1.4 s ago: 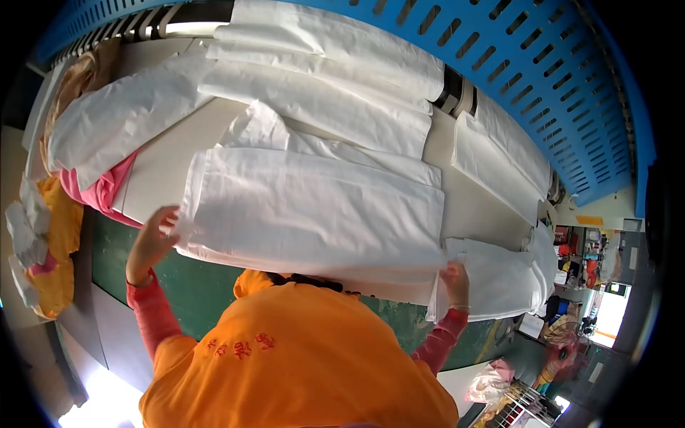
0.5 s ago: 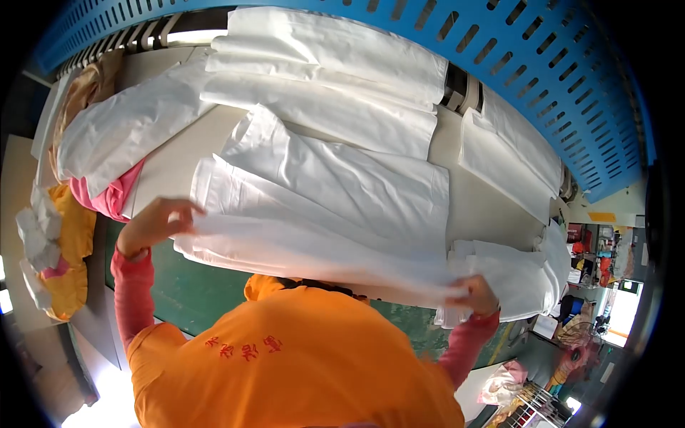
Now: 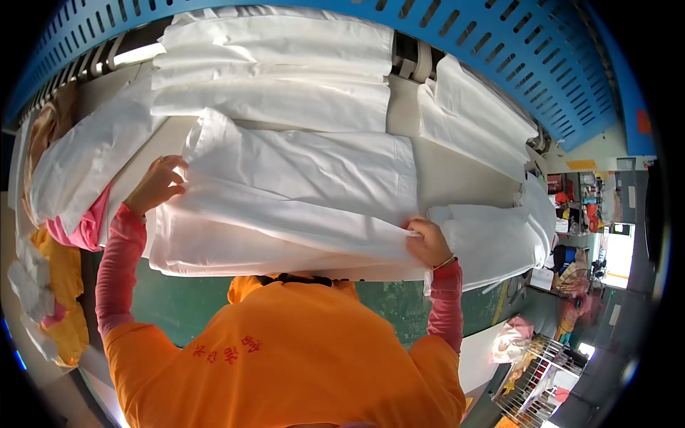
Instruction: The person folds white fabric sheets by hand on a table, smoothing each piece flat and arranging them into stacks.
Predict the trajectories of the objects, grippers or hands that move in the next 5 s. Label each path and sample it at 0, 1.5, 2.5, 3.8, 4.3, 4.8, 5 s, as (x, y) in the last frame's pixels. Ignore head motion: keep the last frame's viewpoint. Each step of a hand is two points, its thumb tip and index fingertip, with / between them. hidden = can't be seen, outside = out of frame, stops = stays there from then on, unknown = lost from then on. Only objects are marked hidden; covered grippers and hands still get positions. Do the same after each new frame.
white fabric sheet: (300, 203) (330, 114) (277, 239) (302, 222) (361, 260) (361, 260) hidden
white fabric sheet: (273, 103) (273, 103) (273, 103) (273, 103) (283, 85) (337, 156) (302, 215)
left hand: (181, 190)/(180, 188) (67, 41)/(77, 26) (142, 183)/(143, 168) (164, 166)/(157, 161) (155, 82)/(159, 81) (115, 199)/(108, 178) (171, 249)/(165, 223)
right hand: (410, 240)/(411, 234) (563, 121)/(565, 117) (441, 171)/(440, 160) (398, 172)/(415, 164) (388, 92)/(387, 99) (486, 195)/(495, 176) (431, 239)/(437, 222)

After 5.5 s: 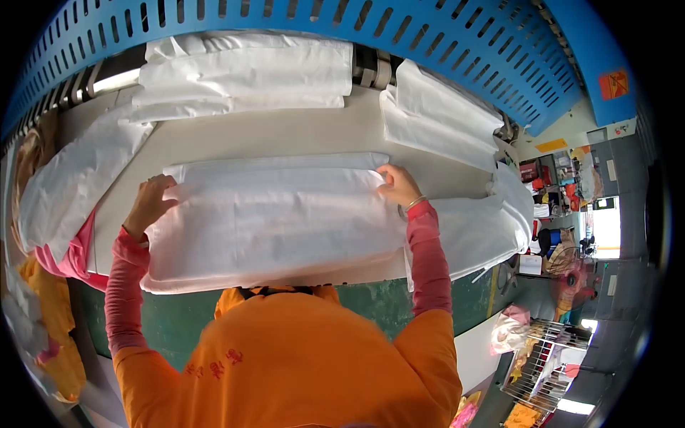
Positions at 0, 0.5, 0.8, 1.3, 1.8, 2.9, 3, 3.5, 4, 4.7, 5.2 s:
white fabric sheet: (278, 219) (284, 262) (282, 247) (274, 251) (267, 123) (262, 203) (260, 205) (256, 213) (245, 227) (304, 215) (304, 215)
crumpled white cloth: (77, 182) (77, 182) (77, 182) (77, 182) (77, 182) (77, 182) (77, 182) (77, 182) (77, 182) (50, 179) (205, 174)
left hand: (175, 201)/(173, 187) (141, 295)/(142, 292) (174, 264)/(173, 257) (167, 272)/(165, 265) (58, 99)/(62, 95) (136, 236)/(141, 218) (141, 241)/(137, 221) (134, 266)/(136, 251) (197, 244)/(183, 214) (69, 139)/(72, 128) (164, 233)/(174, 225)
right hand: (382, 191)/(381, 178) (430, 261)/(428, 257) (395, 227)/(396, 225) (400, 236)/(402, 232) (510, 109)/(506, 105) (408, 185)/(393, 180) (393, 200)/(392, 190) (385, 219)/(394, 215) (329, 223)/(334, 192) (401, 257)/(399, 249) (457, 257)/(438, 200)

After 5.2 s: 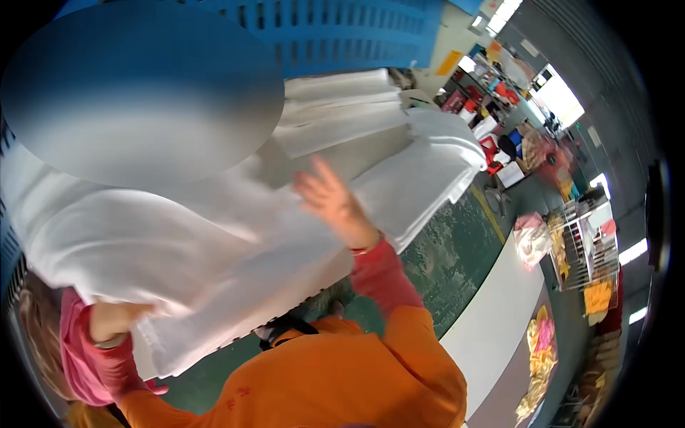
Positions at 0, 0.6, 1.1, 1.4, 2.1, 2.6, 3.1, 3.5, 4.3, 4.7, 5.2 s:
crumpled white cloth: (128, 235) (521, 252) (515, 220) (518, 175) (514, 186) (530, 160) (526, 156) (441, 151) (441, 151) (441, 151) (426, 161)
white cloth: (444, 134) (444, 134) (447, 140) (456, 124) (494, 140) (495, 157) (489, 147) (495, 112) (460, 84) (431, 92) (431, 92)
white cloth: hidden hidden hidden (447, 145) (447, 145) (447, 145) (475, 121) (491, 100) (469, 82) (435, 81) (435, 81)
left hand: (135, 296)/(142, 291) (467, 150)/(458, 152) (447, 119)/(442, 122) (477, 101)/(471, 99) (539, 146)/(534, 141) (473, 146)/(469, 145) (485, 103)/(482, 102) (517, 107)/(515, 106) (495, 90)/(490, 85) (477, 135)/(472, 135) (465, 171)/(457, 169)
right hand: (340, 201)/(313, 171) (535, 270)/(530, 263) (533, 217)/(528, 211) (528, 172)/(527, 168) (509, 162)/(504, 160) (514, 159)/(510, 160) (506, 142)/(502, 144) (504, 131)/(500, 133) (477, 63)/(471, 63) (453, 94)/(450, 94) (428, 160)/(423, 149)

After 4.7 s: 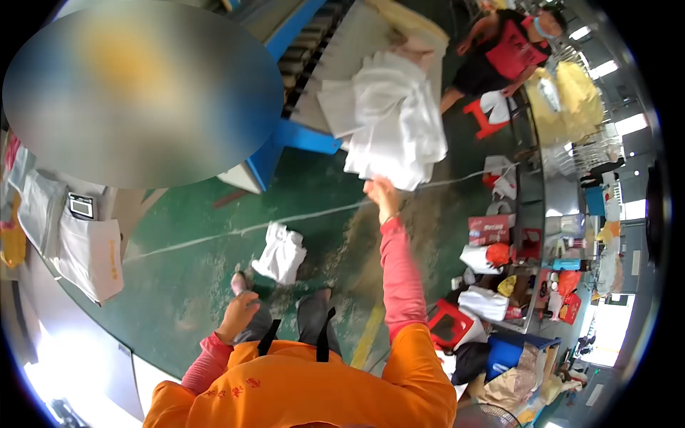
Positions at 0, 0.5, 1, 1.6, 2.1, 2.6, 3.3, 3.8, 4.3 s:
crumpled white cloth: (280, 254) (277, 246) (280, 255) (409, 41) (376, 113) stops
left hand: (258, 307)/(256, 295) (231, 313)/(219, 295) (228, 318)/(219, 302) (233, 308)/(236, 310) (227, 336)/(231, 335) (159, 369)/(161, 365) (81, 324)/(83, 323) (10, 236)/(10, 229) (22, 209)/(21, 193)
right hand: (375, 183)/(372, 178) (288, 249)/(300, 229) (298, 257)/(301, 246) (428, 87)/(443, 82) (339, 293)/(341, 296) (184, 332)/(189, 332) (23, 271)/(24, 265) (18, 238)/(20, 229) (31, 221)/(30, 204)

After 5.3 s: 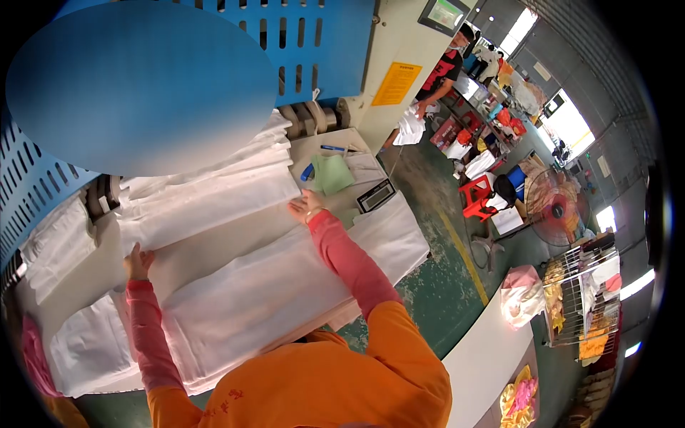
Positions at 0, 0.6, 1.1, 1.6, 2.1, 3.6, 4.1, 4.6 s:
white fabric sheet: (209, 214) (216, 223) (239, 264) (256, 305) (232, 309) stops
white fabric sheet: hidden (205, 207) (205, 207) (205, 207) (211, 225) (503, 231) (458, 111) (425, 107)
left hand: (136, 242)/(140, 247) (117, 255)/(116, 251) (115, 351)/(109, 338) (206, 324)/(190, 302) (138, 276)/(138, 276) (440, 192)/(435, 198) (472, 113)/(466, 105) (400, 194)/(396, 186)
right hand: (302, 188)/(300, 193) (304, 178)/(306, 184) (369, 222)/(364, 207) (290, 281)/(286, 251) (315, 193)/(312, 192) (560, 183)/(560, 176) (479, 98)/(477, 95) (435, 186)/(432, 185)

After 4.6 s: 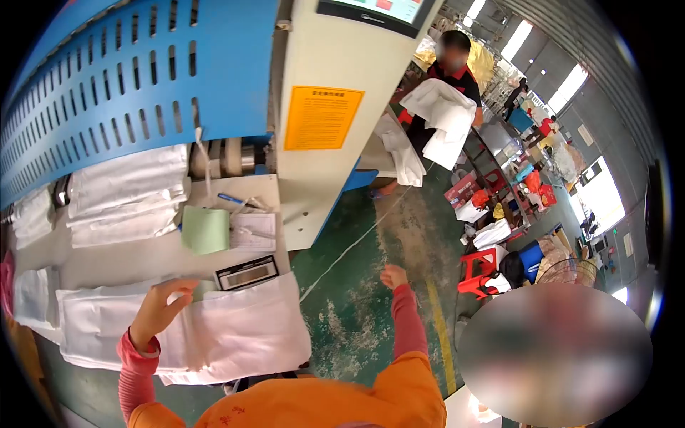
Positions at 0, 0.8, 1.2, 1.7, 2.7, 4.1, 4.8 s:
white fabric sheet: hidden (32, 217) (32, 217) (32, 217) (32, 217) (16, 252) (25, 297)
left hand: (188, 298)/(193, 286) (69, 388)/(62, 375) unknown
right hand: (386, 268)/(384, 265) (103, 349)/(100, 333) (55, 303)/(54, 290) (42, 234)/(46, 235) (8, 224)/(9, 221) (14, 238)/(15, 232) (35, 297)/(37, 299)

